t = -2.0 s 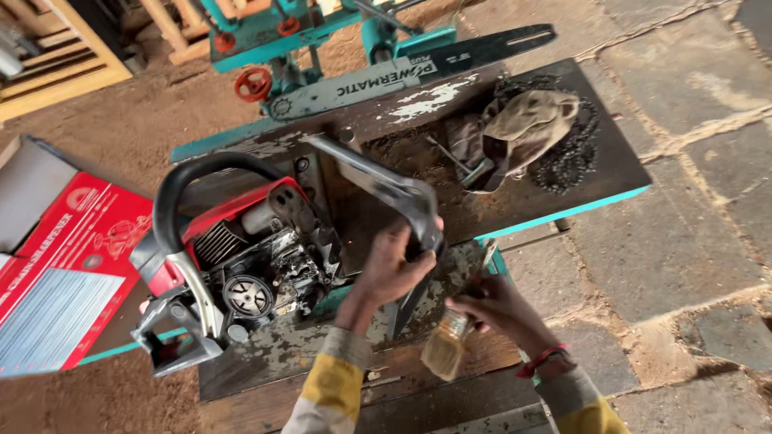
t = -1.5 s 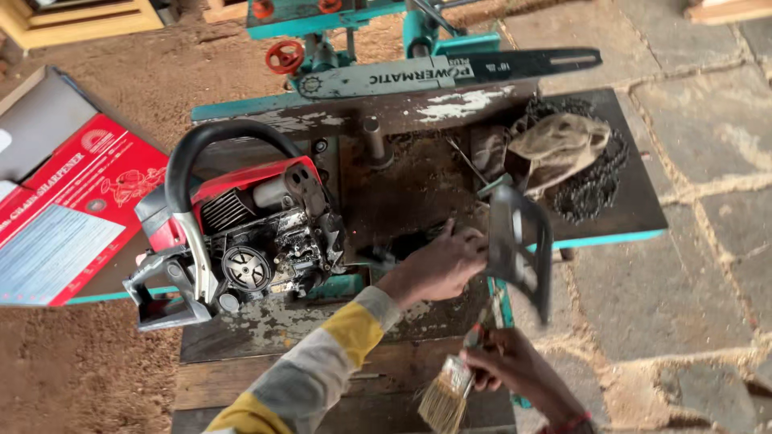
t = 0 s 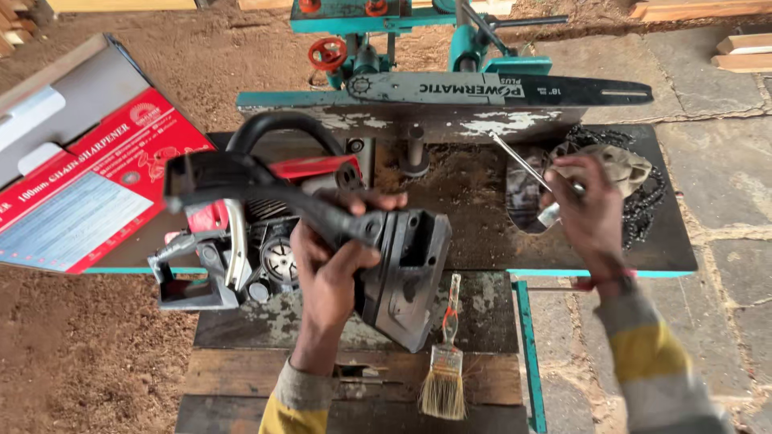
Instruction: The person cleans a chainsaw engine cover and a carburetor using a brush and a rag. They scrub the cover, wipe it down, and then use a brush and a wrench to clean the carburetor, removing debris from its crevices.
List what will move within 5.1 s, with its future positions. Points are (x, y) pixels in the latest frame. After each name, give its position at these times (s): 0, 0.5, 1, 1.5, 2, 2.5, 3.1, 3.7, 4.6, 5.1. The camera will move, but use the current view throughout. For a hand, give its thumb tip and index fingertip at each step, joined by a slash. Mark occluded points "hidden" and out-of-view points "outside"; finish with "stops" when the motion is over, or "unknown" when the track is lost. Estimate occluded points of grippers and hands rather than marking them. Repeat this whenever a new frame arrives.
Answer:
black chainsaw side cover with hand guard: (350, 241) (270, 415) (247, 376) (227, 391) stops
dirty beige rag: (585, 178) (538, 187) (573, 170) (467, 253) (467, 276) (482, 303) (482, 284) (371, 271) (439, 280) (428, 309)
steel T-shaped socket wrench with screwdriver tip: (533, 176) (520, 214) (609, 180) (447, 323) (443, 330) outside (355, 289) outside (425, 269) (382, 342)
left hand: (368, 256)/(356, 217) (243, 408)/(229, 379) (237, 363)/(234, 365) (349, 354)/(373, 324) (379, 302)/(429, 282) (417, 252)/(446, 258) (413, 267)/(432, 250) (335, 283)/(342, 241) (369, 287)/(421, 298) (361, 248)/(391, 248)
right hand: (551, 178)/(553, 171) (537, 199)/(574, 172) (612, 162)/(626, 158) (493, 288)/(493, 294) (479, 324)/(508, 312) (429, 405)/(440, 370) (389, 352)/(398, 341) (418, 426)/(425, 385) (397, 262)/(407, 263) (422, 337)/(387, 318)

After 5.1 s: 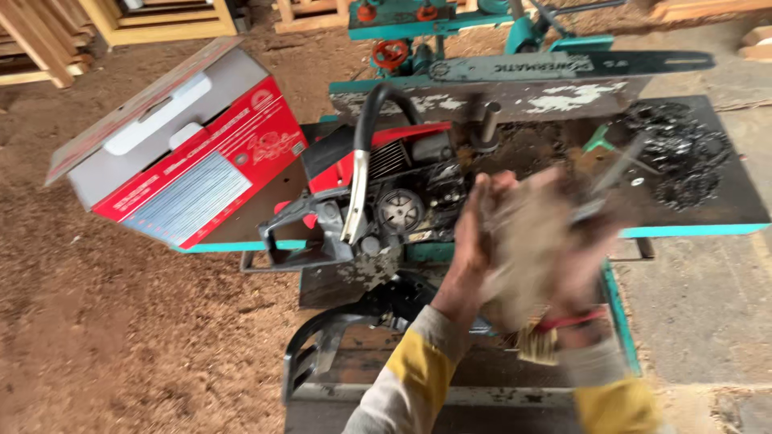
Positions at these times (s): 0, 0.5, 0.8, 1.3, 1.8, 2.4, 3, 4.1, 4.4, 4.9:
black chainsaw side cover with hand guard: (376, 311) (376, 311) (376, 311) (365, 306) (431, 271) (614, 240) (733, 265) (709, 216) (755, 226) (765, 244)
dirty beige rag: (531, 247) (541, 192) (576, 182) stops
steel T-shaped socket wrench with screwdriver tip: (609, 181) (578, 131) (608, 111) (550, 263) (573, 334) (628, 320) (673, 314) (715, 316) (709, 311) (700, 312)
left hand: (483, 180)/(508, 181) (459, 250)/(485, 262) (403, 334)/(427, 375) (366, 298)/(349, 282) (419, 234)/(419, 226) (581, 192)/(562, 200) (642, 220)/(635, 216) (600, 150)/(588, 155) (629, 172)/(615, 166) (652, 198)/(643, 186)
right hand: (610, 203)/(558, 204) (550, 150)/(568, 140) (594, 113)/(597, 102) (550, 265)/(540, 258) (561, 335)/(569, 317) (643, 344)/(645, 313) (682, 317)/(664, 325) (730, 324)/(706, 305) (727, 315)/(699, 290) (717, 316)/(706, 289)

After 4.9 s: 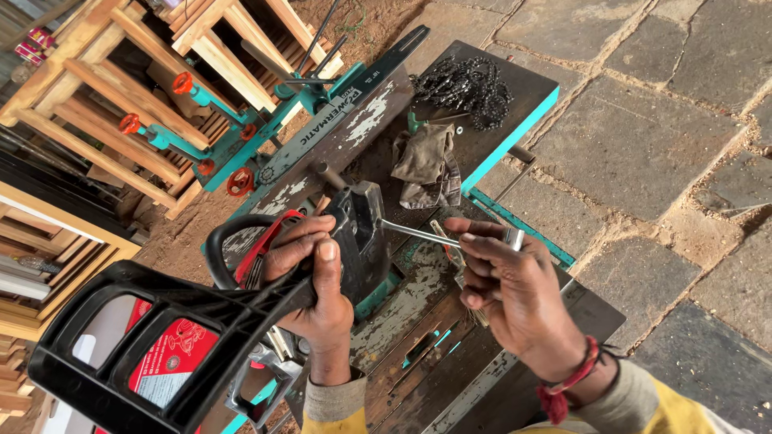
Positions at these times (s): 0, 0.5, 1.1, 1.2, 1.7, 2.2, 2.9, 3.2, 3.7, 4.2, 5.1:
black chainsaw side cover with hand guard: (296, 283) (278, 272) (301, 275) (302, 274) (306, 270) (297, 268) (313, 290) (352, 295) (354, 326) (360, 288) (331, 305)
paintbrush: (461, 275) (461, 275) (461, 275) (461, 275) (461, 275) (461, 275) (461, 275) (461, 275) (468, 282) (483, 250) (423, 347)
steel T-shaped socket wrench with screwdriver tip: (464, 245) (450, 253) (490, 215) (476, 245) (456, 252) (454, 230) (490, 220) (457, 228) (445, 242) stops
left hand: (326, 240)/(315, 238) (254, 233)/(247, 234) (279, 239)/(280, 234) (279, 235)/(275, 231) (289, 229)/(283, 235) (307, 233)/(304, 231) (330, 259)/(328, 261) (388, 281)/(384, 282) (372, 309)/(370, 316) (375, 313)/(372, 309) (292, 289)/(297, 288)
right hand: (468, 243)/(454, 228) (468, 247)/(457, 237) (513, 192)/(494, 200) (502, 236)/(489, 235) (474, 263)/(466, 254) (467, 229)/(464, 234) (500, 219)/(493, 217) (478, 249)/(453, 233) (448, 287)/(468, 267) (470, 259)/(486, 255) (429, 335)/(426, 332)

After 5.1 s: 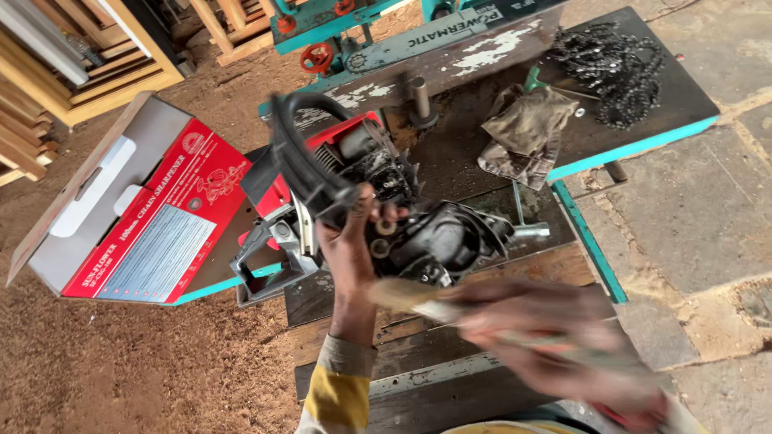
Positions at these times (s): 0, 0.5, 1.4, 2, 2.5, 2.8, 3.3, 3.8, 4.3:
black chainsaw side cover with hand guard: (392, 229) (396, 215) (398, 208) (372, 235) (382, 333) (386, 329) (376, 312) stops
paintbrush: (464, 316) (555, 223) (489, 298) stops
steel T-shaped socket wrench with screwdriver tip: (522, 217) (522, 217) (522, 217) (522, 217) (522, 217) (522, 217) (501, 222) (491, 203) (435, 261)
left hand: (362, 193)/(364, 194) (389, 190)/(389, 178) (394, 202)/(388, 183) (350, 207)/(334, 193) (331, 333)/(348, 331) (352, 318)/(356, 333) (359, 324)/(373, 346) (397, 289)/(384, 267) (377, 291)/(376, 283)
right hand: (485, 310)/(481, 305) (548, 238)/(542, 219) (506, 263)/(517, 259) (526, 236)/(522, 229) (513, 246)/(502, 234) (554, 116)/(547, 116) (513, 254)/(501, 230) (506, 186)/(507, 190) (455, 248)/(447, 252)

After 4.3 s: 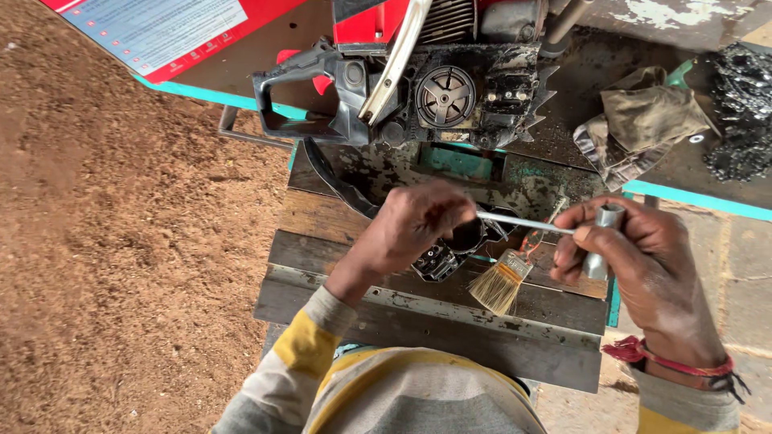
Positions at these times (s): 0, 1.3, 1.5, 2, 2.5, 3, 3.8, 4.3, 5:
black chainsaw side cover with hand guard: (410, 229) (410, 229) (410, 229) (410, 229) (410, 229) (410, 229) (410, 229) (389, 220) (411, 215)
paintbrush: (514, 265) (514, 265) (514, 265) (514, 265) (514, 265) (514, 265) (514, 265) (507, 271) (572, 262)
dirty beige rag: (639, 124) (639, 124) (647, 136) outside (583, 168) (574, 156) stops
steel T-shaped socket wrench with screwdriver tip: (561, 229) (592, 217) stops
green T-handle key: (682, 80) (682, 80) (682, 80) (682, 80) (682, 80) (718, 83) (626, 109) stops
left hand: (470, 215)/(467, 203) (464, 287)/(468, 215) (458, 280)/(462, 215) (452, 264)/(456, 209) (452, 256)/(454, 197) (443, 229)/(424, 181) (363, 222)/(359, 237) (368, 212)/(362, 245) (451, 274)/(429, 168)
right hand: (586, 229)/(567, 225) (620, 216)/(614, 189) (681, 119)/(709, 99) outside (640, 164)/(646, 126) (712, 107)/(737, 94) (610, 166)/(607, 157) (489, 294)/(503, 279) (594, 259)/(594, 251)

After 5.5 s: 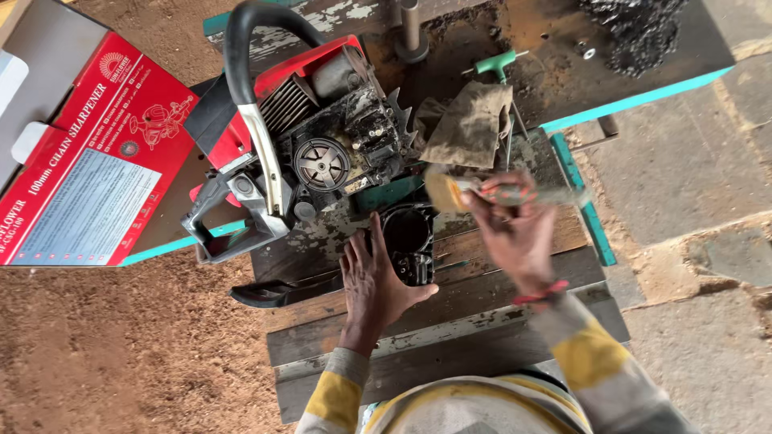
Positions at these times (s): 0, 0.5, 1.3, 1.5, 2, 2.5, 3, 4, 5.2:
paintbrush: (489, 194) (470, 232) (468, 230) (448, 250) (448, 260) (454, 209) (399, 239) (502, 196) (489, 215)
left hand: (431, 288)/(370, 212) (431, 286)/(367, 211) (425, 293)/(369, 212) (423, 295)/(369, 214) (426, 298)/(371, 213) (426, 297)/(371, 211) (414, 308)/(370, 228) (341, 305)/(346, 319) (335, 272)/(335, 259)
right hand: (466, 199)/(479, 188) (469, 216)/(473, 214) (476, 212)/(469, 214) (466, 220)/(452, 219) (446, 256)/(431, 258) (444, 248)/(452, 235) (407, 233)/(403, 225) (485, 200)/(490, 194) (476, 220)/(480, 225)

